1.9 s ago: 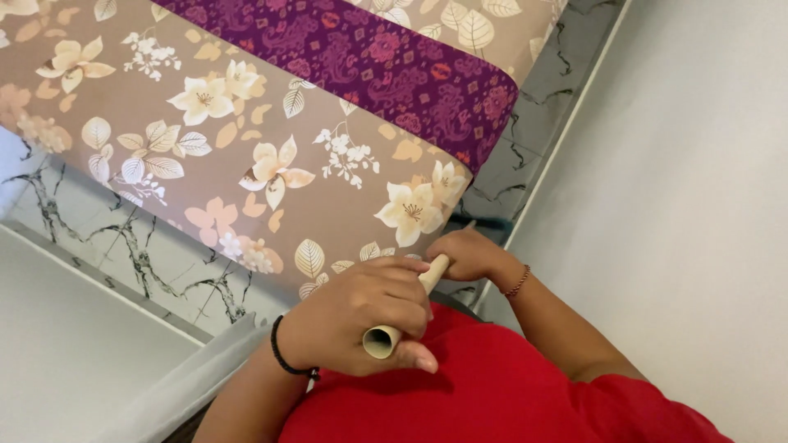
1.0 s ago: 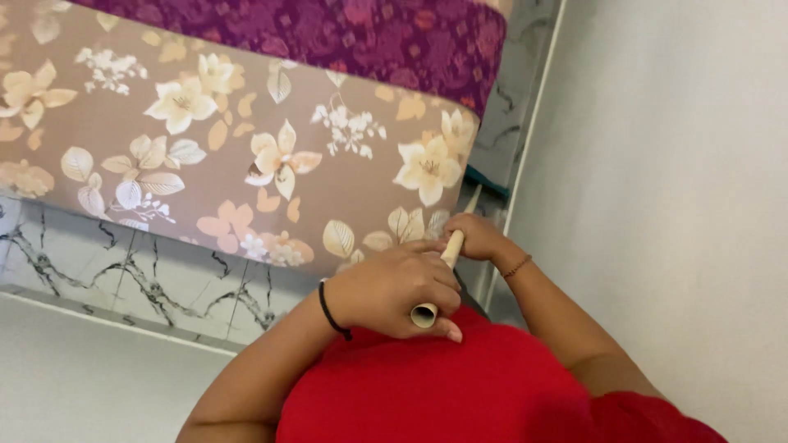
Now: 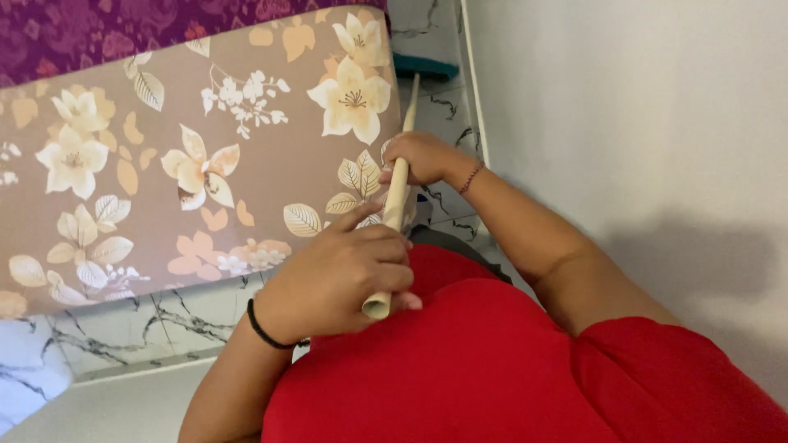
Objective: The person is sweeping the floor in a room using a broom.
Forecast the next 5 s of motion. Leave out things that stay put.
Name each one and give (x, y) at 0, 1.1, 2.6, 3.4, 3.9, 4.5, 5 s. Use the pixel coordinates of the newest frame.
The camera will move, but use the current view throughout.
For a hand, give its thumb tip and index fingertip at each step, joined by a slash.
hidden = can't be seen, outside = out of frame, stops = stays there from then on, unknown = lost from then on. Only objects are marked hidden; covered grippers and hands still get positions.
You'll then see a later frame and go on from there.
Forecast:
broom with cream handle and teal head: (400, 170) (341, 358) (212, 411) (254, 414) (338, 375) (312, 431) (330, 404)
left hand: (414, 306)/(394, 294) outside outside outside outside outside outside
right hand: (380, 180)/(403, 170) (319, 328)/(350, 326) (219, 353)/(257, 357) (270, 347)/(274, 339) (334, 325)/(353, 338) (300, 360)/(323, 363) (323, 346)/(333, 343)

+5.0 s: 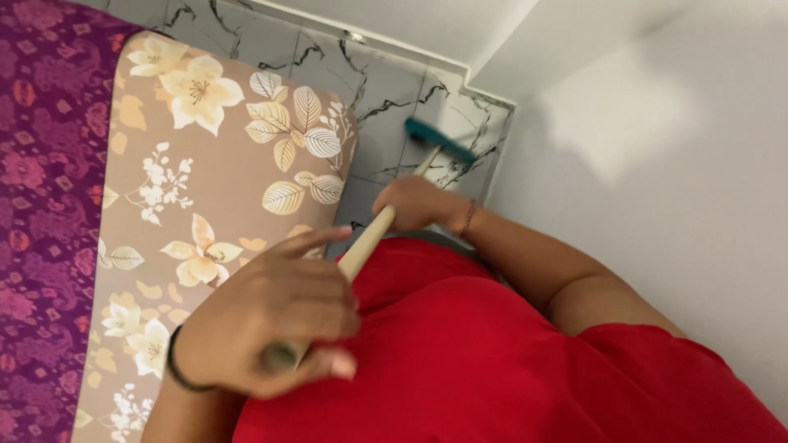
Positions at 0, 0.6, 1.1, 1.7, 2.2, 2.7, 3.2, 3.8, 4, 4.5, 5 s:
broom with cream handle and teal head: (385, 218) (349, 210) (274, 368) (288, 408) (349, 332) (309, 404) (280, 411) outside outside (361, 378) outside
left hand: (359, 367)/(340, 340) (332, 370)/(316, 347) outside outside outside outside outside outside outside outside outside
right hand: (382, 230)/(389, 223) (339, 212)/(367, 198) (296, 335)/(307, 323) (303, 358)/(329, 343) (362, 306)/(372, 296) (323, 365)/(347, 347) (298, 368)/(299, 353) outside (293, 440)/(320, 422) (371, 332)/(371, 325) outside/(304, 440)

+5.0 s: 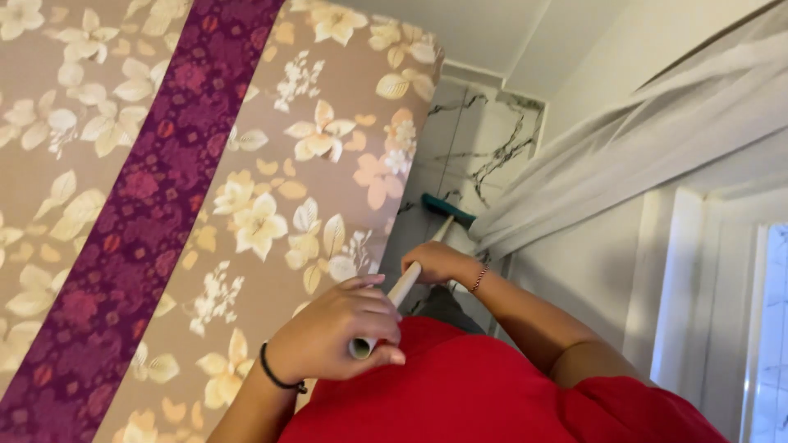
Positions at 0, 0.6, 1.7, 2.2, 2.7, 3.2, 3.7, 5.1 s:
broom with cream handle and teal head: (412, 272) (384, 336) outside outside (368, 379) (369, 425) (402, 394) (427, 360)
left hand: (402, 361)/(382, 347) outside outside outside outside outside outside outside
right hand: (410, 278)/(409, 272) (387, 339)/(388, 329) (339, 432)/(346, 419) (372, 400)/(390, 390) (382, 360)/(379, 351) (368, 368)/(375, 352) (397, 372)/(409, 358) (417, 350)/(425, 337)

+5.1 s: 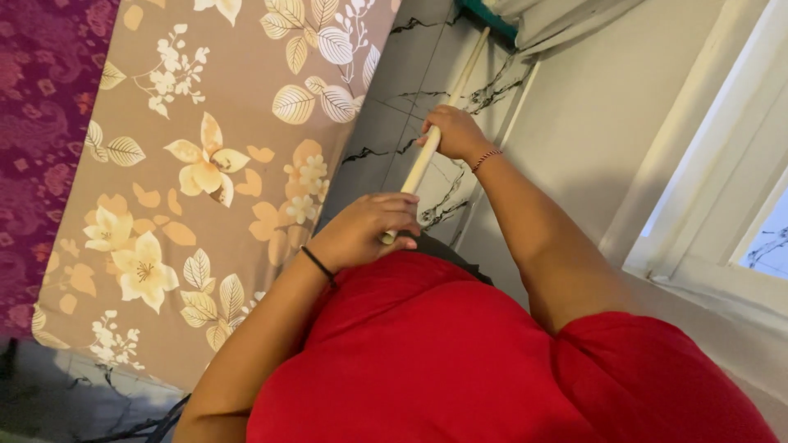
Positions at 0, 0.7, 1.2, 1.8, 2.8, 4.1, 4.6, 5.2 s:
broom with cream handle and teal head: (433, 135) (276, 399) (341, 238) (328, 279) (306, 374) outside (296, 314) (250, 429)
left hand: (415, 250)/(413, 235) outside (318, 404)/(300, 389) (311, 437)/(295, 423) outside outside outside/(255, 442) outside
right hand: (418, 145)/(428, 133) (296, 360)/(296, 353) (340, 228)/(360, 216) (329, 257)/(341, 245) (310, 323)/(338, 316) outside (311, 284)/(322, 271) (267, 386)/(286, 371)

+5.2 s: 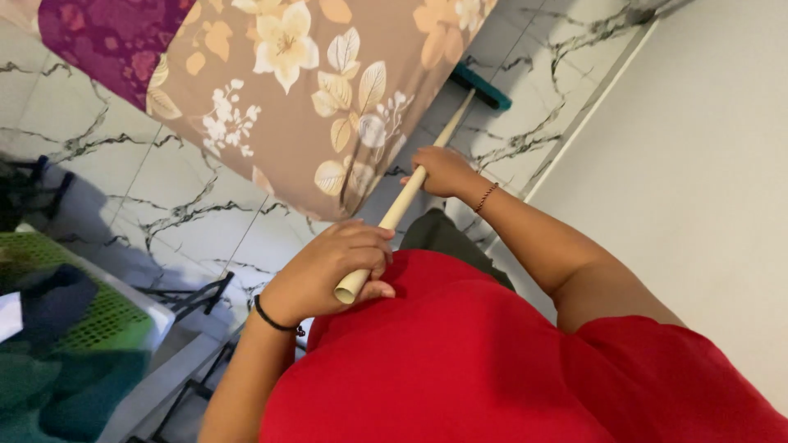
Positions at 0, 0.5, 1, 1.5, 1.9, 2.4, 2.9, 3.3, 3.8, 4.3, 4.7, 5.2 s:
broom with cream handle and teal head: (419, 176) (316, 368) (415, 212) (389, 281) (472, 181) (388, 298) outside (295, 400) outside (51, 270) outside outside
left hand: (391, 302)/(367, 283) outside (390, 361)/(379, 340) (445, 439)/(389, 410) (445, 303)/(426, 292) (331, 418)/(316, 405) outside outside outside (41, 373)/(44, 377) outside outside
right hand: (400, 187)/(421, 180) (335, 334)/(330, 332) (402, 208)/(421, 201) (383, 290)/(377, 289) (442, 181)/(462, 180) (383, 273)/(398, 269) (291, 433)/(303, 413) (323, 360)/(339, 344) outside (125, 252)/(109, 241) (60, 344)/(74, 342) outside

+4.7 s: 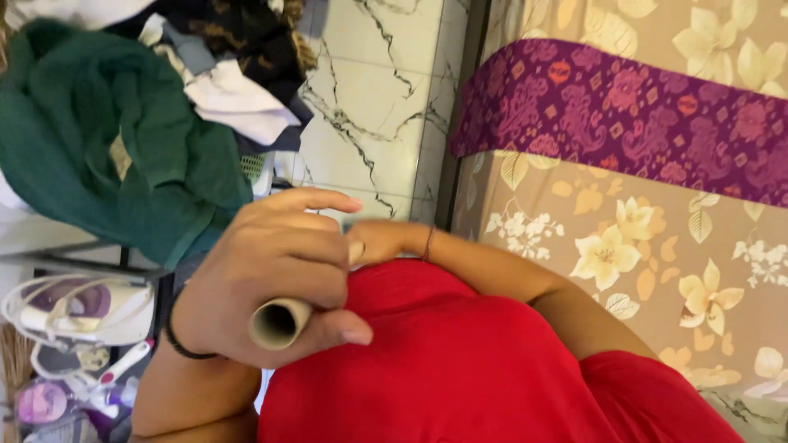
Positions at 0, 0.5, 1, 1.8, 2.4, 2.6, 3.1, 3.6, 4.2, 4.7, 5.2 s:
broom with cream handle and teal head: (355, 252) (376, 40) outside outside outside outside outside outside outside outside outside
left hand: (377, 344)/(320, 308) (381, 152)/(348, 138) outside outside outside outside outside outside outside outside outside
right hand: (327, 272)/(319, 265) (364, 79)/(378, 66) (340, 42)/(348, 36) outside outside outside outside outside outside outside outside

